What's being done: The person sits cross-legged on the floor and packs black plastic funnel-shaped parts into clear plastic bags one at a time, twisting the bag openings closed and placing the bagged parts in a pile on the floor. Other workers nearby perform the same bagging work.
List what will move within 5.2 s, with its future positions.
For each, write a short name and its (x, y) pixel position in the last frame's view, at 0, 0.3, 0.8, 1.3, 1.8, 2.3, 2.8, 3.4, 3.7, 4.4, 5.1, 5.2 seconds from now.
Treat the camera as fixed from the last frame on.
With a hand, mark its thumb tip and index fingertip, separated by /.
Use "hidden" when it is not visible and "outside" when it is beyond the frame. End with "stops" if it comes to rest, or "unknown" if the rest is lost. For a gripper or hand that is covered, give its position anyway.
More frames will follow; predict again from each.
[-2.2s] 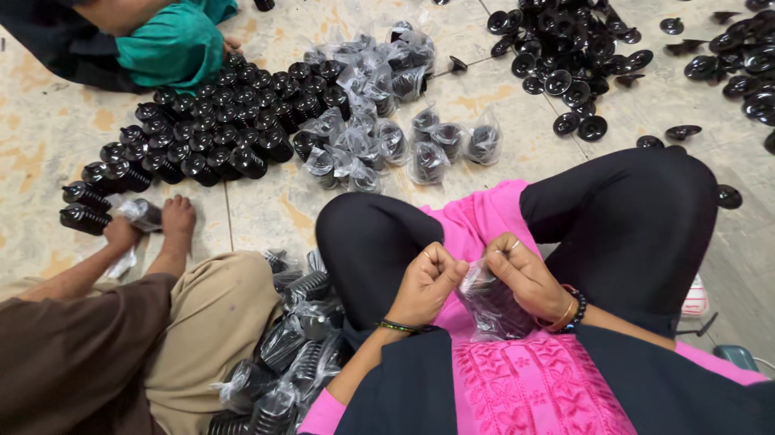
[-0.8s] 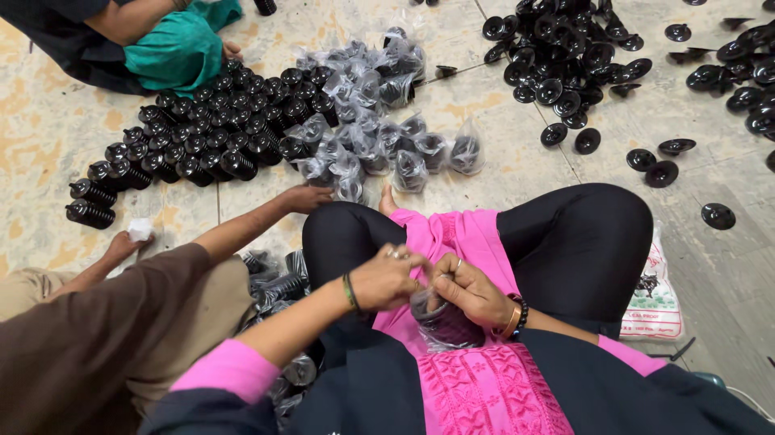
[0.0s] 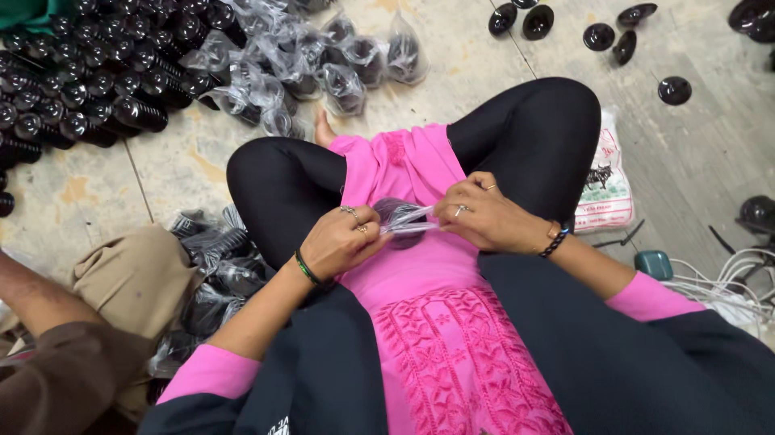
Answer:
clear bag of stacked black funnel parts: (403, 224) (407, 220) (411, 218) (415, 210) (411, 230) (411, 190) (414, 183) (409, 168) (399, 174) (418, 198) (420, 214) (420, 216)
left hand: (388, 240)/(370, 240) (377, 236)/(384, 231) (380, 235)/(402, 223) (374, 223)/(363, 220) (403, 192)/(404, 204) (392, 177)/(400, 193) (388, 157)/(393, 168) (404, 133)/(405, 147) (394, 131)/(394, 141) (417, 166)/(418, 172) (417, 201)/(404, 201) (414, 201)/(402, 204)
right hand: (447, 233)/(445, 225) (445, 249)/(438, 231) (442, 213)/(429, 210) (453, 193)/(455, 186) (415, 217)/(414, 212) (459, 173)/(463, 171) (410, 220)/(406, 211) (402, 207)/(406, 174) (392, 189)/(399, 176) (422, 185)/(420, 178) (416, 184)/(414, 178) (414, 191)/(408, 176)

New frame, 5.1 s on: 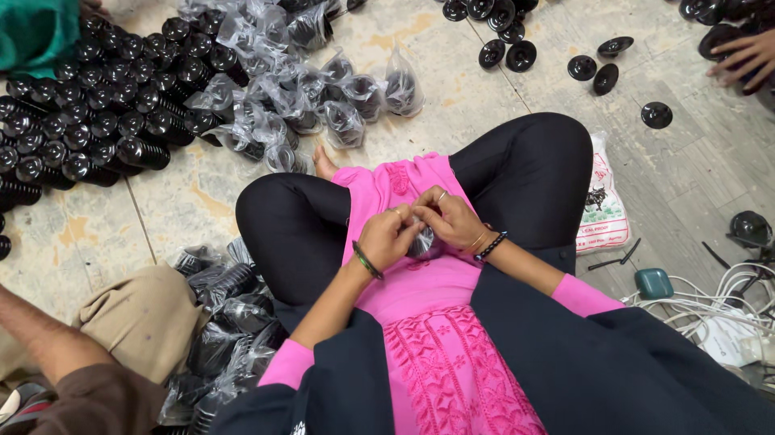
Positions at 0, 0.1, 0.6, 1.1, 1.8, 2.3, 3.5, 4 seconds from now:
clear bag of stacked black funnel parts: (423, 240) (422, 242) (400, 214) (401, 234) (394, 208) (393, 208) (401, 208) (404, 216)
left hand: (418, 228)/(406, 228) (416, 227)/(404, 231) (404, 223)/(398, 225) (401, 225)/(394, 229) (392, 206)/(386, 211) (386, 215)/(380, 216) (394, 216)/(391, 211) (398, 214)/(396, 208)
right hand: (417, 211)/(415, 206) (416, 219)/(409, 204) (412, 224)/(414, 219) (413, 230)/(411, 226) (405, 216)/(399, 197) (414, 196)/(420, 196) (401, 213)/(403, 209) (404, 214)/(407, 211)

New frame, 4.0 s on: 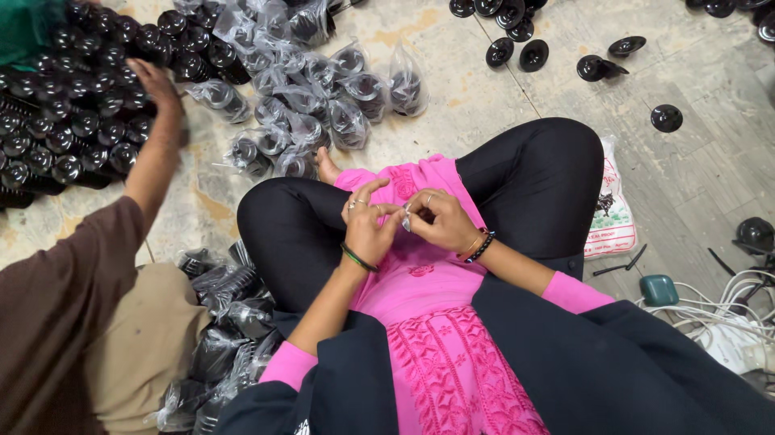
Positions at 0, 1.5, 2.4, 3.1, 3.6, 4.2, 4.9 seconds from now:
clear bag of stacked black funnel parts: (408, 219) (314, 273) hidden hidden hidden hidden hidden
clear bag of stacked black funnel parts: (406, 88) (406, 88) (406, 88) (406, 88) (399, 130) (399, 218) (402, 227)
left hand: (401, 216)/(400, 210) (265, 296)/(267, 289) (284, 205)/(280, 218) (394, 107)/(402, 122) (391, 116)/(409, 113) (407, 234)/(401, 195) (379, 219)/(387, 212)
right hand: (408, 218)/(411, 214) (447, 193)/(453, 190) (539, 144)/(556, 141) (426, 34)/(423, 54) (399, 118)/(406, 110) (430, 172)/(432, 178) (423, 244)/(420, 236)

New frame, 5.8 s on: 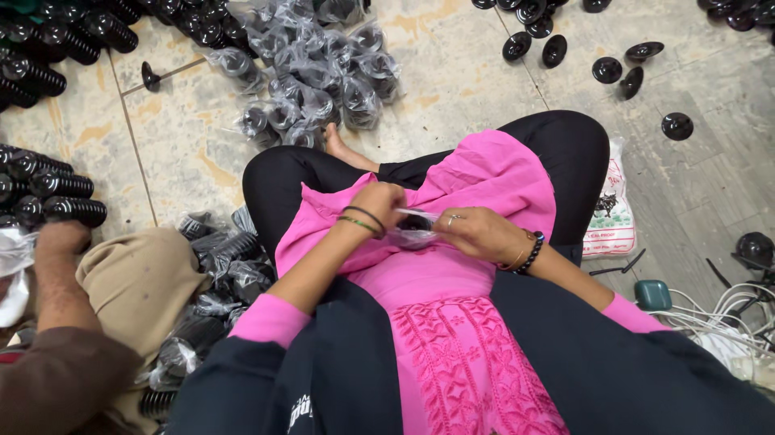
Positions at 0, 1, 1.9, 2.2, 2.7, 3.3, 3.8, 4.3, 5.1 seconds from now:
clear bag of stacked black funnel parts: (414, 228) (425, 217) (415, 213) (426, 223) (420, 233) (419, 217) (422, 227) (412, 210) (424, 224)
left hand: (403, 213)/(402, 206) (375, 227)/(378, 222) (387, 192)/(399, 203) (428, 199)/(418, 221) (426, 219)/(412, 223) (407, 213)/(397, 215) (415, 217)/(409, 218) (407, 205)/(402, 209) (419, 208)/(425, 205)
right hand: (442, 239)/(437, 232) (466, 200)/(469, 194) (458, 208)/(457, 204) (433, 218)/(427, 212) (430, 218)/(421, 202) (423, 219)/(424, 216) (431, 210)/(431, 207) (427, 201)/(429, 199) (428, 198)/(431, 195)

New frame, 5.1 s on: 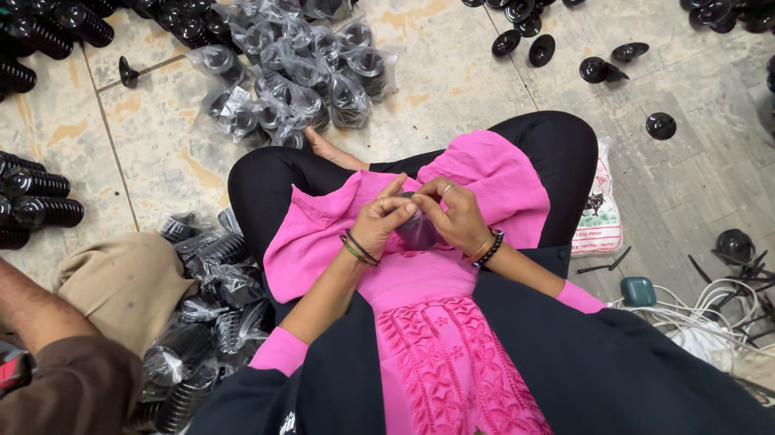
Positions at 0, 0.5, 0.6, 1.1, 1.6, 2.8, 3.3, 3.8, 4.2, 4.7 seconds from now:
clear bag of stacked black funnel parts: (415, 225) (401, 209) (404, 209) (398, 214) (408, 231) hidden hidden hidden hidden hidden
clear bag of stacked black funnel parts: (286, 137) (286, 137) (286, 137) (286, 137) (286, 137) hidden (274, 157) (326, 150) (418, 196) (450, 215)
left hand: (409, 207)/(415, 205) (402, 208)/(404, 207) (398, 210)/(395, 206) (406, 215)/(404, 208) (386, 205)/(394, 207) (223, 140)/(243, 128) (242, 145)/(244, 138) (282, 137)/(289, 145) (371, 187)/(363, 170) (379, 212)/(380, 186)
right hand: (419, 198)/(422, 195) (412, 212)/(408, 205) (410, 213)/(411, 207) (413, 214)/(414, 211) (407, 210)/(404, 200) (309, 128)/(311, 127) (283, 155)/(299, 173) (322, 117)/(307, 131) (419, 157)/(400, 168) (461, 172)/(431, 179)

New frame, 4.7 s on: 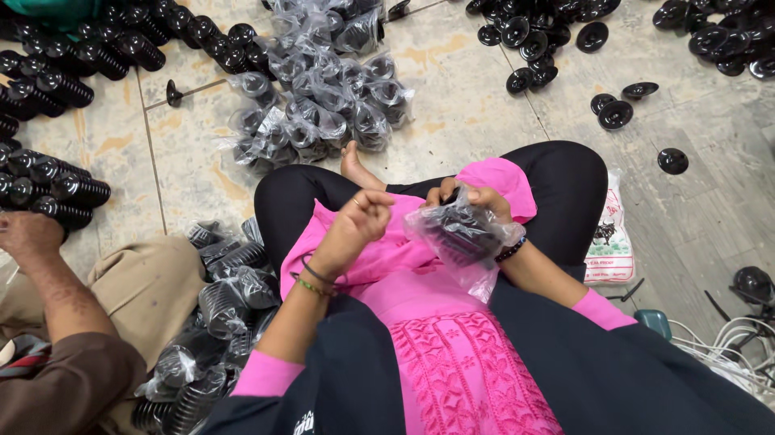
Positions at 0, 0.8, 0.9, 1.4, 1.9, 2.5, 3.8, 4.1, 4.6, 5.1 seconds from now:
clear bag of stacked black funnel parts: (461, 234) (447, 273) (439, 267) (424, 251) (409, 234) (432, 248) (436, 249) (444, 248) (435, 230) (424, 234)
left hand: (392, 229)/(395, 205) (386, 292)/(384, 280) (387, 286)/(383, 277) (385, 227)/(395, 221) (392, 216)/(392, 216) (427, 255)/(421, 235) (395, 249)/(409, 236) (397, 249)/(396, 247) (420, 216)/(422, 234) (431, 246)/(417, 246)
right hand: (473, 195)/(445, 200) (439, 264)/(428, 256) (436, 273)/(426, 258) (416, 272)/(407, 250) (416, 258)/(409, 241) (439, 277)/(434, 270) (476, 251)/(480, 246) (490, 242)/(492, 236) (436, 251)/(431, 244) (431, 228)/(427, 226)

